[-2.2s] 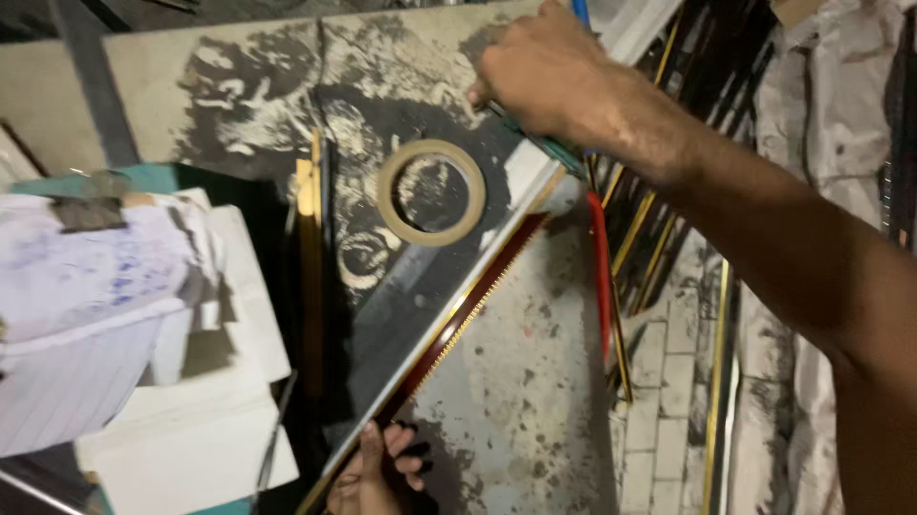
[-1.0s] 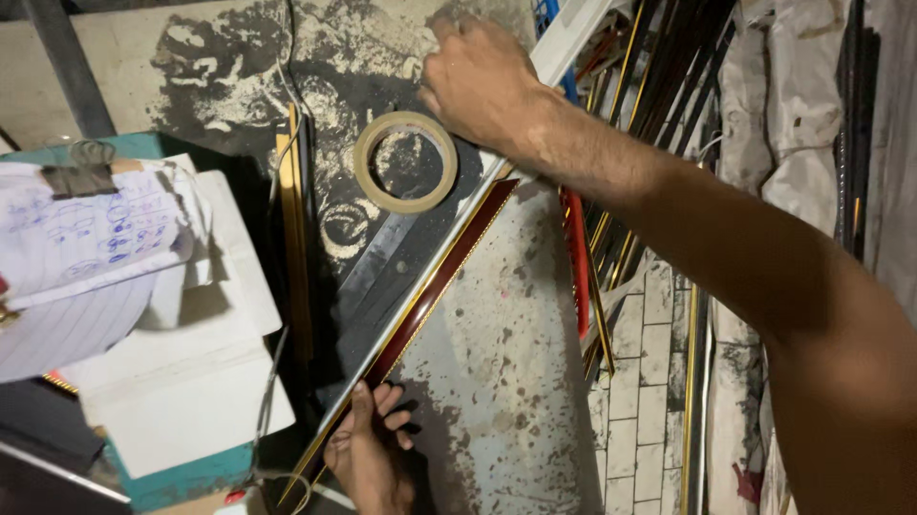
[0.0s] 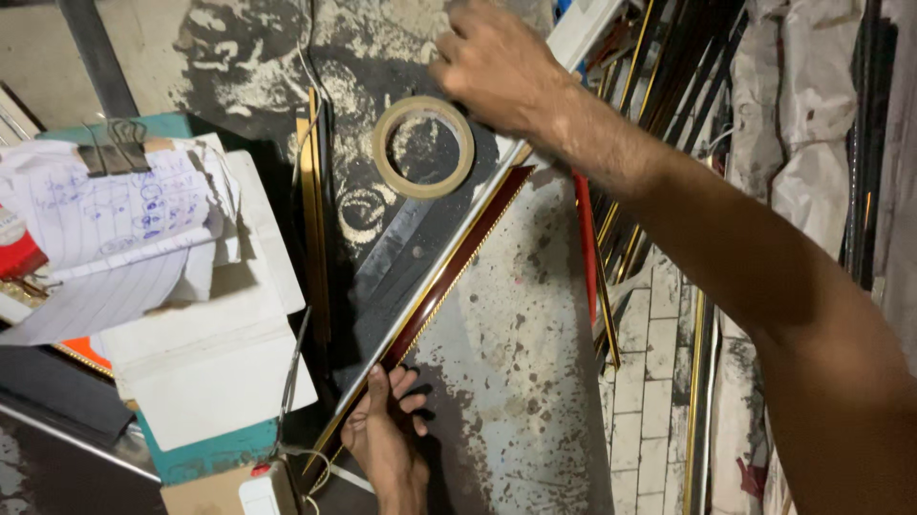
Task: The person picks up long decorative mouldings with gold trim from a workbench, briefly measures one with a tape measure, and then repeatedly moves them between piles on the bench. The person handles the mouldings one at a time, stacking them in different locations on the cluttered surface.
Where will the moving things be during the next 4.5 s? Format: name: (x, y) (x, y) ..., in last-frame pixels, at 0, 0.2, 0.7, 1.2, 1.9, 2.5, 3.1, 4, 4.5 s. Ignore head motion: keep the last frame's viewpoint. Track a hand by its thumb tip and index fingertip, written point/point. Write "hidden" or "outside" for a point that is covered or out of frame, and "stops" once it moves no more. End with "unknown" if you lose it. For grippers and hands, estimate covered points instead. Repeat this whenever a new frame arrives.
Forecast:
green C-clamp: hidden hidden (503, 76) (522, 79) (519, 77) (515, 78) (520, 69) stops
right hand: (455, 72)/(462, 63) (477, 35)/(468, 46) (514, 47)/(526, 38) (582, 107)/(579, 82) (539, 123)/(554, 95) (513, 127)/(510, 123) (497, 173)/(504, 133) (531, 114)/(512, 116) (537, 117)/(516, 115)

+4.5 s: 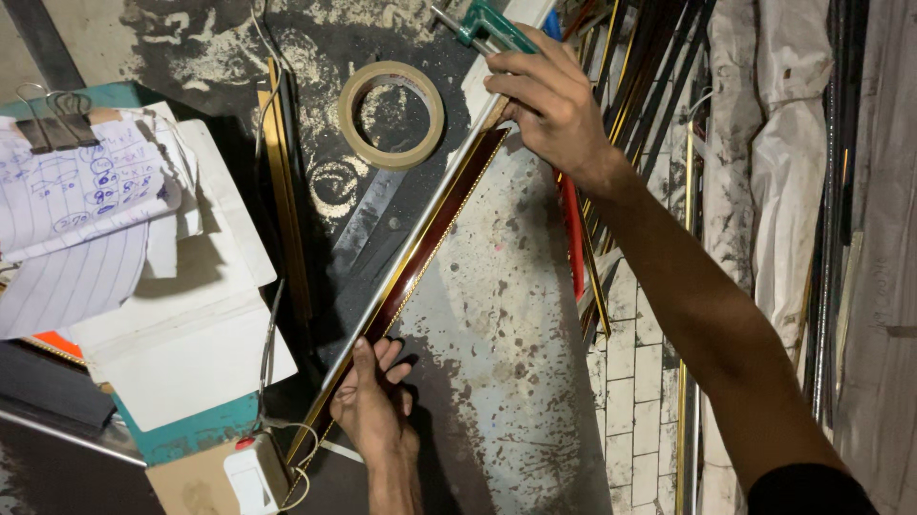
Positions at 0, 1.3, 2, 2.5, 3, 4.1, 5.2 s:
green C-clamp: (496, 30) (484, 27) (481, 31) (478, 32) (484, 38) (493, 43) (464, 39)
red and gold moulding: (400, 293) (381, 291) (447, 349) (458, 310) stops
small wooden block: (500, 107) (484, 103) (482, 106) hidden hidden hidden hidden
left hand: (359, 341)/(382, 344) (384, 324)/(358, 322) (475, 302)/(458, 286) (463, 134)/(458, 63) (472, 121)/(508, 33) (496, 131)/(515, 39) (477, 140)/(512, 46)
right hand: (514, 82)/(492, 81) (504, 63)/(477, 76) (500, 65)/(472, 71) (502, 81)/(474, 70) (417, 8)/outside (384, 49)/(409, 42) (393, 41)/outside

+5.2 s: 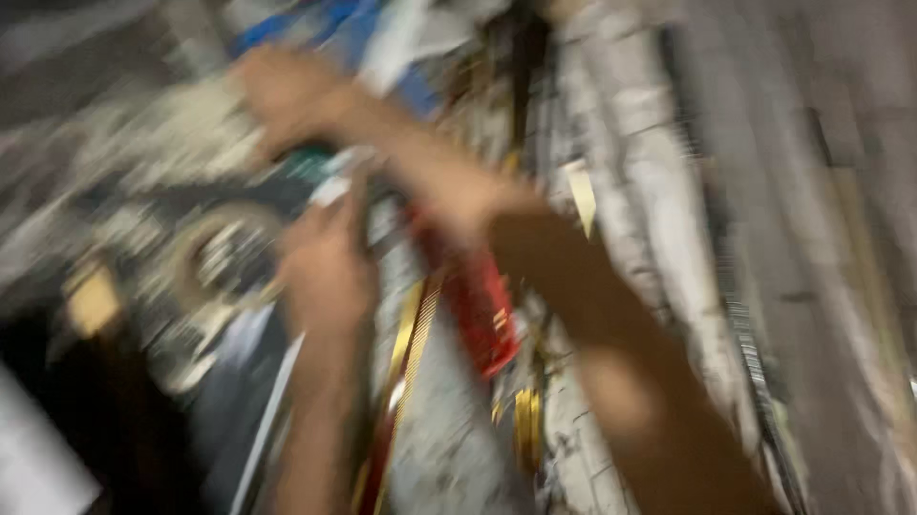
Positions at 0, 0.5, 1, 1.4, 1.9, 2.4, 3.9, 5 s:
red and gold moulding: (387, 436) (387, 436) (387, 436) (387, 436) (387, 436) (387, 436) (387, 436) outside
left hand: (350, 248)/(356, 164) (352, 254)/(332, 231) (328, 238)/(341, 174) (343, 232)/(330, 159) (346, 234)/(334, 159) (355, 238)/(340, 172) outside outside
right hand: (241, 179)/(249, 118) (161, 162)/(169, 166) (204, 157)/(188, 137) (231, 159)/(234, 169) (255, 165)/(274, 175) (260, 177)/(273, 182) outside (462, 508)/(452, 505)

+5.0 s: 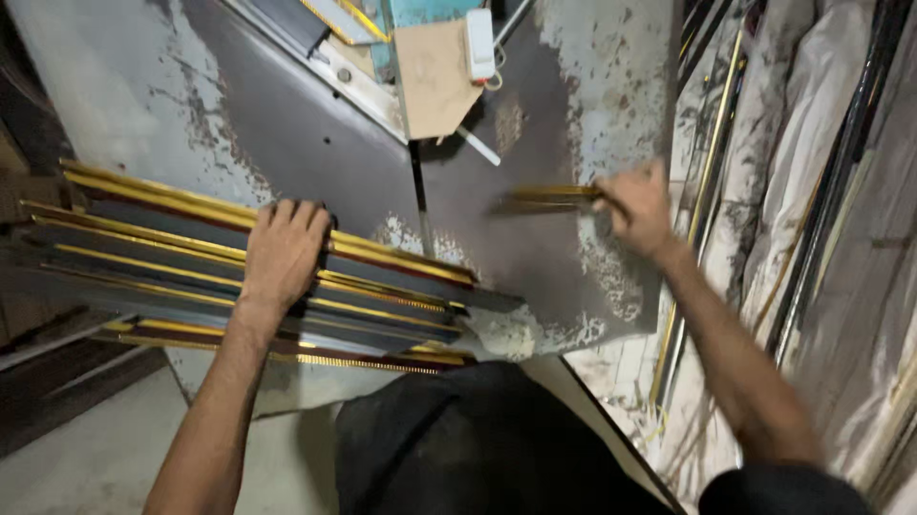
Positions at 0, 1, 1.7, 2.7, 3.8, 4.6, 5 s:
red and gold moulding: (587, 196) (552, 256) (552, 256) (552, 256) (535, 393) (468, 464) (417, 486)
red and gold moulding: (272, 222) (527, 111) (500, 73) (605, 138) (544, 372) (469, 451) (417, 472)
bunch of gold-trimmed mouldings: (258, 279) (266, 292) (266, 292) (266, 292) (281, 394) (282, 344) (285, 339)
left hand: (320, 240)/(322, 222) (406, 216)/(397, 222) (392, 205)/(391, 189) (248, 360)/(241, 359) (355, 418)/(353, 384) (317, 381)/(317, 361) (369, 402)/(357, 386)
right hand: (599, 192)/(593, 187) (548, 100)/(531, 68) (493, 63)/outside (610, 140)/(602, 124) (543, 387)/(551, 352) (484, 441)/(446, 432) (414, 439)/(405, 428)

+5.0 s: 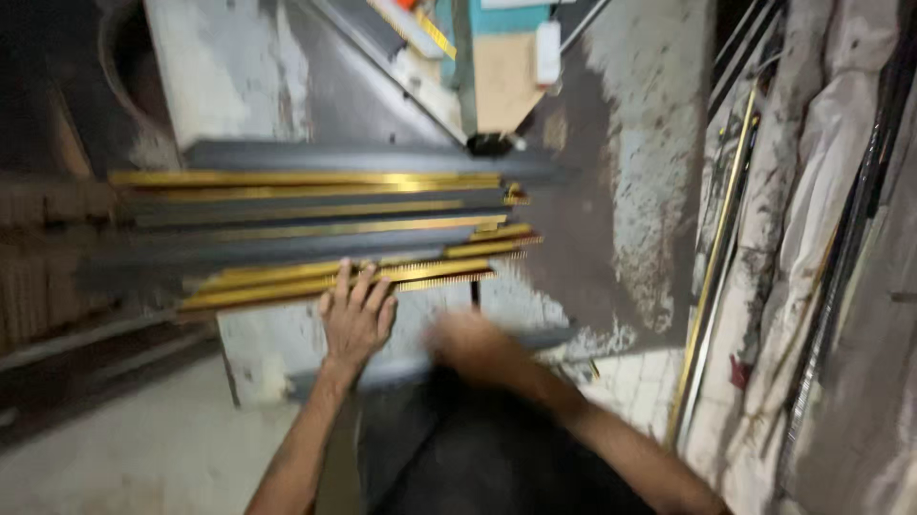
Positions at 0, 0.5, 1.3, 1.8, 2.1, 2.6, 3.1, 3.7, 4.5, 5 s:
red and gold moulding: (312, 179) (304, 207) (651, 170) (575, 121) (541, 101) (563, 90) (600, 100) (452, 410) (445, 435) (445, 435)
red and gold moulding: hidden hidden hidden hidden (347, 220) (353, 221) (353, 221) (353, 221) (374, 267) (389, 307)
bunch of gold-trimmed mouldings: (315, 229) (299, 245) (297, 253) (302, 280) (293, 283) (294, 291) stops
left hand: (399, 286)/(391, 261) (381, 273)/(381, 244) (414, 199)/(409, 163) (389, 230)/(383, 220) (400, 223)/(394, 214) (438, 212)/(435, 206) (386, 211)/(378, 208) (84, 393)/(85, 389) (311, 262)/(307, 231) (311, 305)/(333, 276)
right hand: (441, 337)/(431, 327) (365, 216)/(365, 185) (637, 188)/(627, 169) (552, 126)/(618, 82) (541, 85)/(592, 15) (536, 108)/(598, 37) (618, 90)/(604, 66) (454, 432)/(428, 413) (417, 332)/(418, 299) (412, 326)/(425, 305)

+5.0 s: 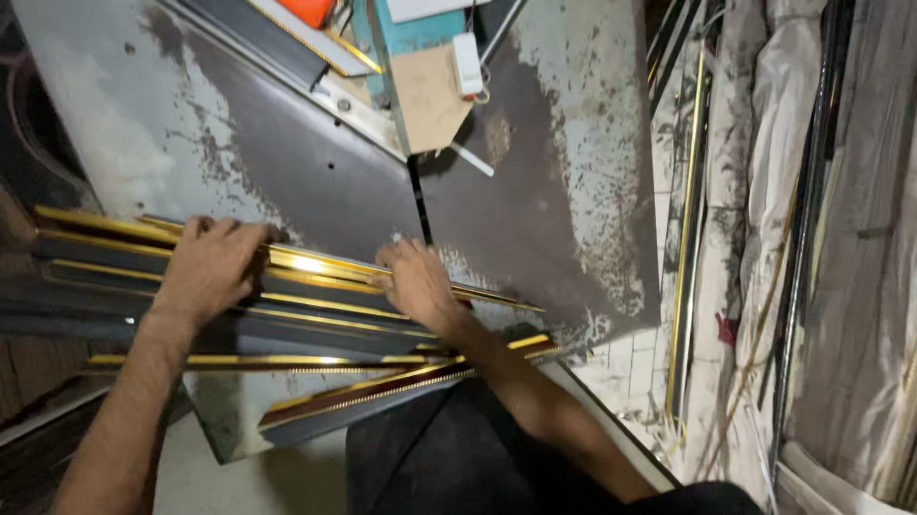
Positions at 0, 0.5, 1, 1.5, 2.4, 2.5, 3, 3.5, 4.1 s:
red and gold moulding: (344, 265) (498, 155) (475, 105) (493, 75) (640, 201) (580, 267) (454, 291) (443, 296) (443, 296)
red and gold moulding: hidden (371, 264) (371, 264) (371, 264) (371, 264) (371, 264) (371, 264) (401, 207) (496, 114)
left hand: (254, 269)/(271, 234) (391, 262)/(376, 253) (381, 253)/(377, 230) (390, 229)/(386, 225) (7, 369)/(2, 369) outside (12, 114)/outside (273, 173)/(278, 148) (355, 191)/(344, 184)
right hand: (367, 277)/(378, 254) (499, 147)/(513, 128) (476, 75)/(516, 6) (481, 88)/(505, 41) (635, 209)/(631, 199) (577, 278)/(553, 270) (485, 293)/(473, 288) (429, 219)/(420, 203) (509, 112)/(506, 95)

